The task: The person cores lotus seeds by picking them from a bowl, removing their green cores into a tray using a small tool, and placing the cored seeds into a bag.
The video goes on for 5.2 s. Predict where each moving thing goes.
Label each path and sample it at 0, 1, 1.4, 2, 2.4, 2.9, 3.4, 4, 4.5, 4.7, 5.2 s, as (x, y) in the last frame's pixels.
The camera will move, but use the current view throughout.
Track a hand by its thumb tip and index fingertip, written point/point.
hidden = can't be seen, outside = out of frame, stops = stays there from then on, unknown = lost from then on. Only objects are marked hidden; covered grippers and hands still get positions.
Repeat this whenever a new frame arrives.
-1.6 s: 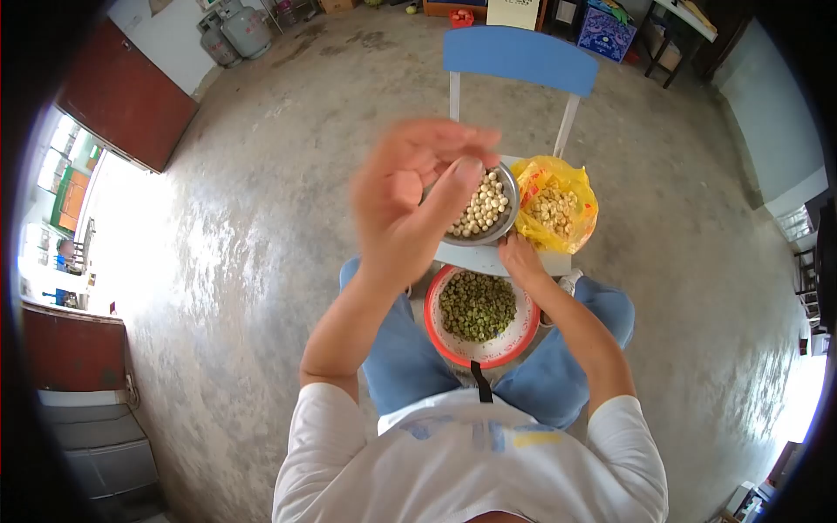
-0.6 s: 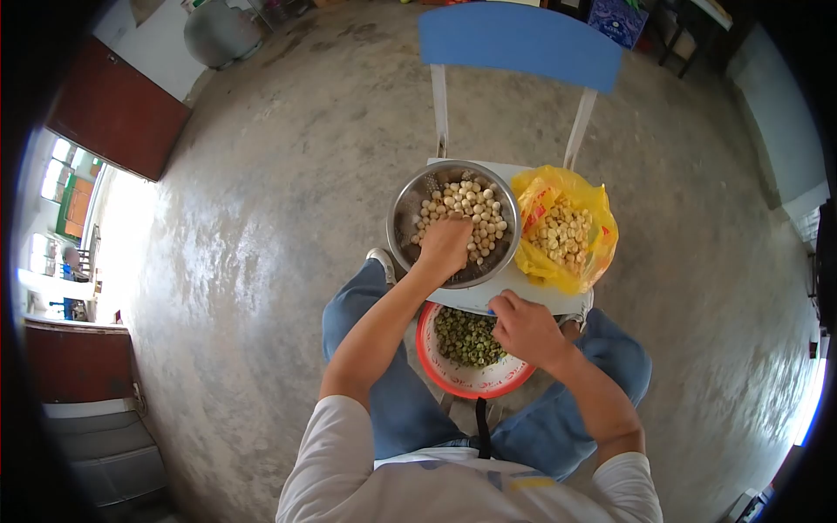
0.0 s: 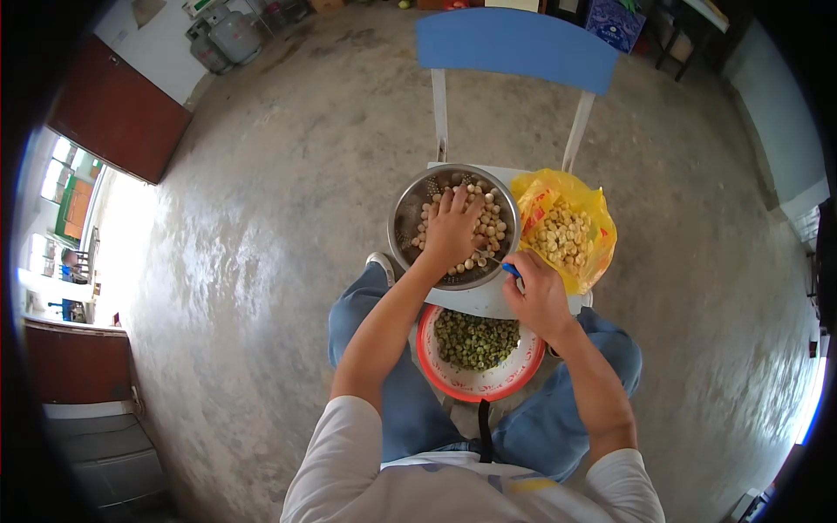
small blue-handled coring tool: (509, 268) (528, 275) (527, 270) (510, 253) (508, 248) (503, 248) (516, 356) (516, 394) (515, 413) (513, 416) (508, 404)
pale lotus seed: hidden hidden (477, 218) (491, 220) (490, 224) (491, 230) (513, 345) (510, 398) (501, 409) (497, 411) (496, 404)
left hand: (478, 235)/(480, 197) (469, 215)/(476, 211) (475, 224)/(478, 211) (484, 218)/(495, 214) (484, 222)/(497, 220) (488, 228)/(497, 226) (515, 347)/(519, 334) (511, 407)/(513, 387) (496, 416)/(500, 398) (491, 417)/(495, 404) (492, 407)/(490, 400)
right hand: (513, 276)/(512, 264) (521, 277)/(526, 274) (518, 269)/(518, 265) (514, 260)/(507, 263) (510, 257)/(509, 260) (511, 259)/(506, 256) (517, 361)/(502, 366) (515, 395)/(511, 390) (499, 411)/(505, 403) (495, 413)/(501, 406) (495, 403)/(500, 398)

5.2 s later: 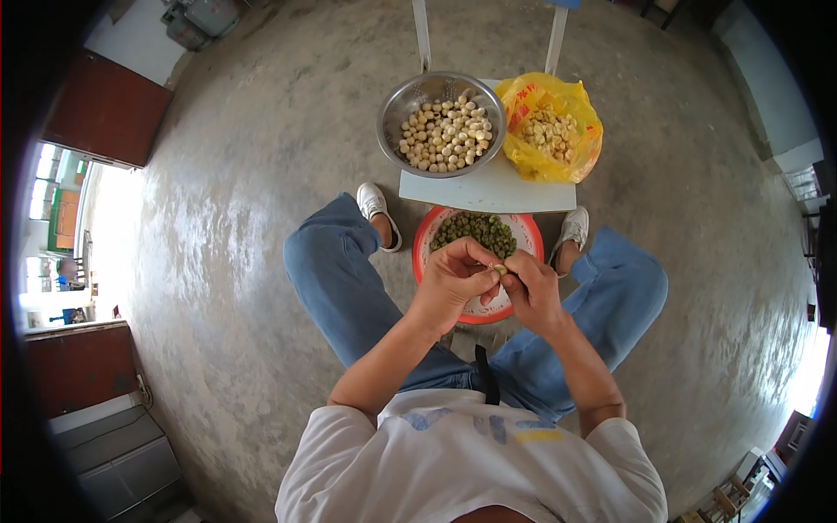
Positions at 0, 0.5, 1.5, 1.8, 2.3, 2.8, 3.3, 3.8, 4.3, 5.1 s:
small blue-handled coring tool: (513, 275) (517, 272) hidden hidden (568, 128) (581, 154) (574, 173) (565, 192) (565, 184) (577, 155)
pale lotus seed: (500, 269) (505, 265) (502, 257) (516, 241) (563, 134) (554, 139) (547, 179) (537, 188) (536, 180) (558, 139)
left hand: (495, 273)/(492, 264) (502, 266)/(500, 260) (499, 266)/(499, 254) (514, 250)/(514, 237) (557, 138)/(557, 129) (545, 140)/(544, 129) (539, 185)/(542, 169) (527, 190)/(526, 179) (514, 183)/(515, 181) (478, 287)/(483, 267)
right hand: (498, 275)/(504, 268) (503, 269)/(509, 269) (514, 253)/(507, 270) (524, 242)/(525, 253) (567, 132)/(568, 144) (558, 152)/(557, 133) (548, 195)/(552, 176) (541, 198)/(541, 187) (539, 187)/(540, 174) (564, 151)/(564, 133)

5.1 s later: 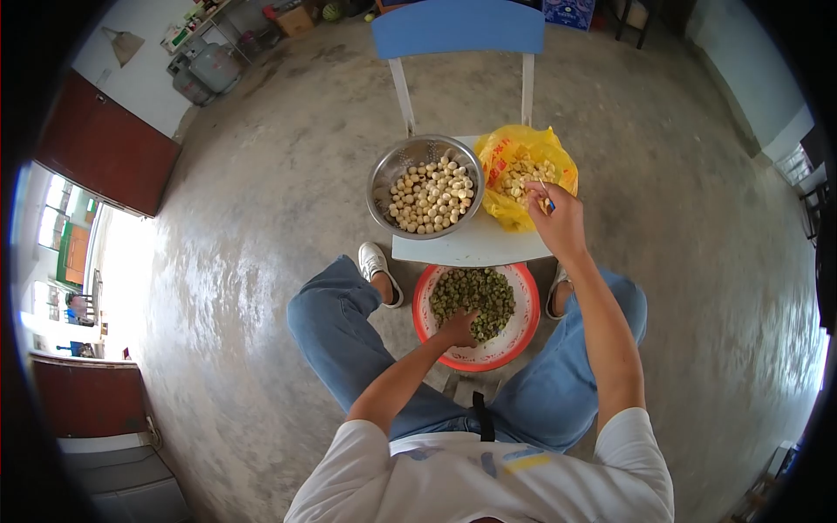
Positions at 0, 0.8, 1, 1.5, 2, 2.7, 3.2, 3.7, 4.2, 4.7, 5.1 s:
small blue-handled coring tool: (548, 204) (538, 225) (518, 230) (488, 259) (488, 259) (484, 263) (491, 290) (497, 310) hidden hidden hidden
pale lotus seed: hidden (465, 192) (475, 205) (471, 243) (474, 243) (473, 247) (482, 274) (491, 300) (494, 306) stops
left hand: (475, 337)/(479, 317) (464, 197)/(457, 190) (472, 207)/(475, 200) (465, 243)/(474, 237) (470, 244)/(476, 237) (472, 248)/(479, 237) (484, 272)/(494, 265) (493, 306)/(499, 292) (499, 316)/(505, 294) (500, 313)/(501, 294) (494, 311)/(497, 295)
right hand: (534, 202)/(533, 185) (527, 223)/(533, 218) (525, 232)/(524, 233) (495, 267)/(495, 265) (496, 268)/(495, 263) (489, 274)/(484, 290) (501, 295)/(493, 315) (494, 316)/(482, 316) (491, 313)/(478, 313) (505, 311)/(500, 310) (499, 311)/(502, 311)

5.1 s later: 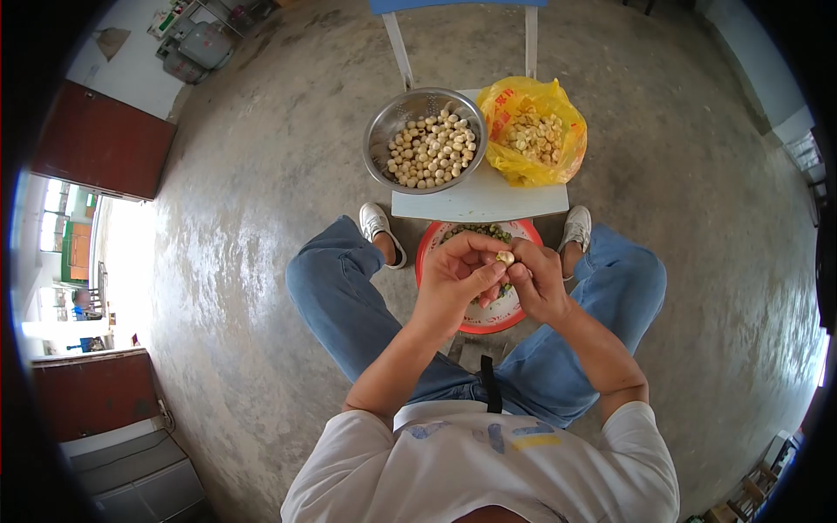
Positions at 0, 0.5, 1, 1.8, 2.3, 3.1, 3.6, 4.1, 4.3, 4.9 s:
small blue-handled coring tool: hidden hidden hidden (524, 256) (540, 242) (540, 246) (545, 241) (537, 241) (536, 238) (537, 220)
pale lotus seed: (505, 258) (506, 254) (508, 244) (506, 235) (501, 235) (502, 240) (507, 233) (502, 235) (503, 230) (497, 216)
left hand: (500, 266)/(503, 249) (502, 256)/(496, 250) (503, 249)/(497, 246) (508, 241)/(504, 232) (495, 236)/(496, 230) (494, 238)/(497, 238) (493, 237)/(498, 225) (492, 238)/(493, 223) (489, 234)/(492, 219) (487, 224)/(487, 213)
right hand: (505, 267)/(509, 267) (504, 259)/(510, 263) (510, 246)/(508, 260) (523, 222)/(516, 254) (510, 238)/(511, 236) (507, 250)/(500, 233) (513, 243)/(513, 226) (504, 243)/(510, 227) (500, 236)/(505, 222) (506, 215)/(499, 218)

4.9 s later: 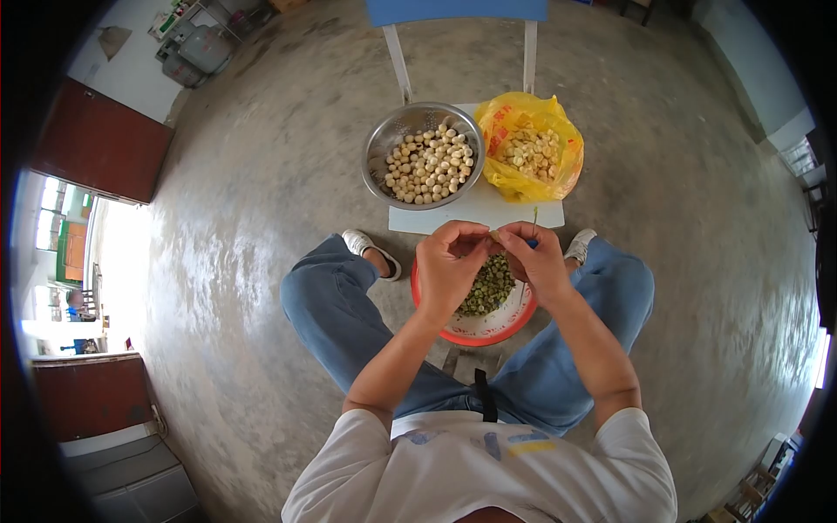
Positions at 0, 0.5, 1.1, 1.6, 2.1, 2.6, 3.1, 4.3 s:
small blue-handled coring tool: (534, 239) (569, 171) (556, 227) (523, 244) (496, 239) (490, 252) (492, 251) (500, 276)
pale lotus seed: (494, 235) (541, 147) hidden hidden hidden hidden hidden hidden
pale lotus seed: hidden hidden hidden hidden (472, 220) (472, 231) (477, 234) (493, 270)
left hand: (485, 243)/(485, 232) (481, 279)/(476, 263) (478, 280)/(487, 265) (437, 163)/(428, 159) (466, 220)/(473, 211) (464, 227)/(474, 224) (473, 230)/(479, 227) (499, 280)/(497, 261)
right hand: (504, 234)/(496, 237) (552, 154)/(551, 148) (533, 216)/(527, 212) (508, 243)/(509, 237) (506, 251)/(497, 256) (498, 263)/(499, 265) (500, 264)/(497, 260) (497, 279)/(489, 278)

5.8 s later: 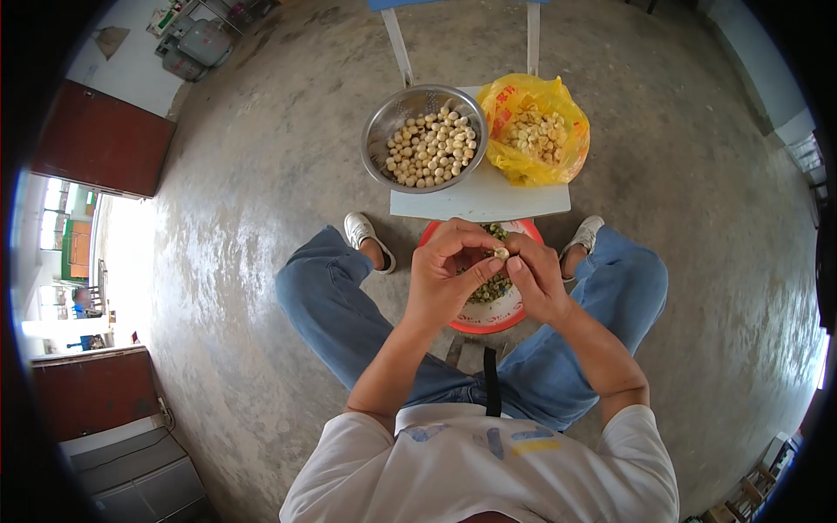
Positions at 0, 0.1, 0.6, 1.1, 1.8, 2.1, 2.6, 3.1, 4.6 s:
right hand: (504, 263)/(504, 258) (502, 263)/(503, 260) (501, 265)/(503, 262) (503, 263)/(507, 261) (504, 259)/(509, 274) (503, 268)/(512, 273) (497, 264)/(512, 271) (505, 250)/(501, 265) (510, 239)/(502, 259)

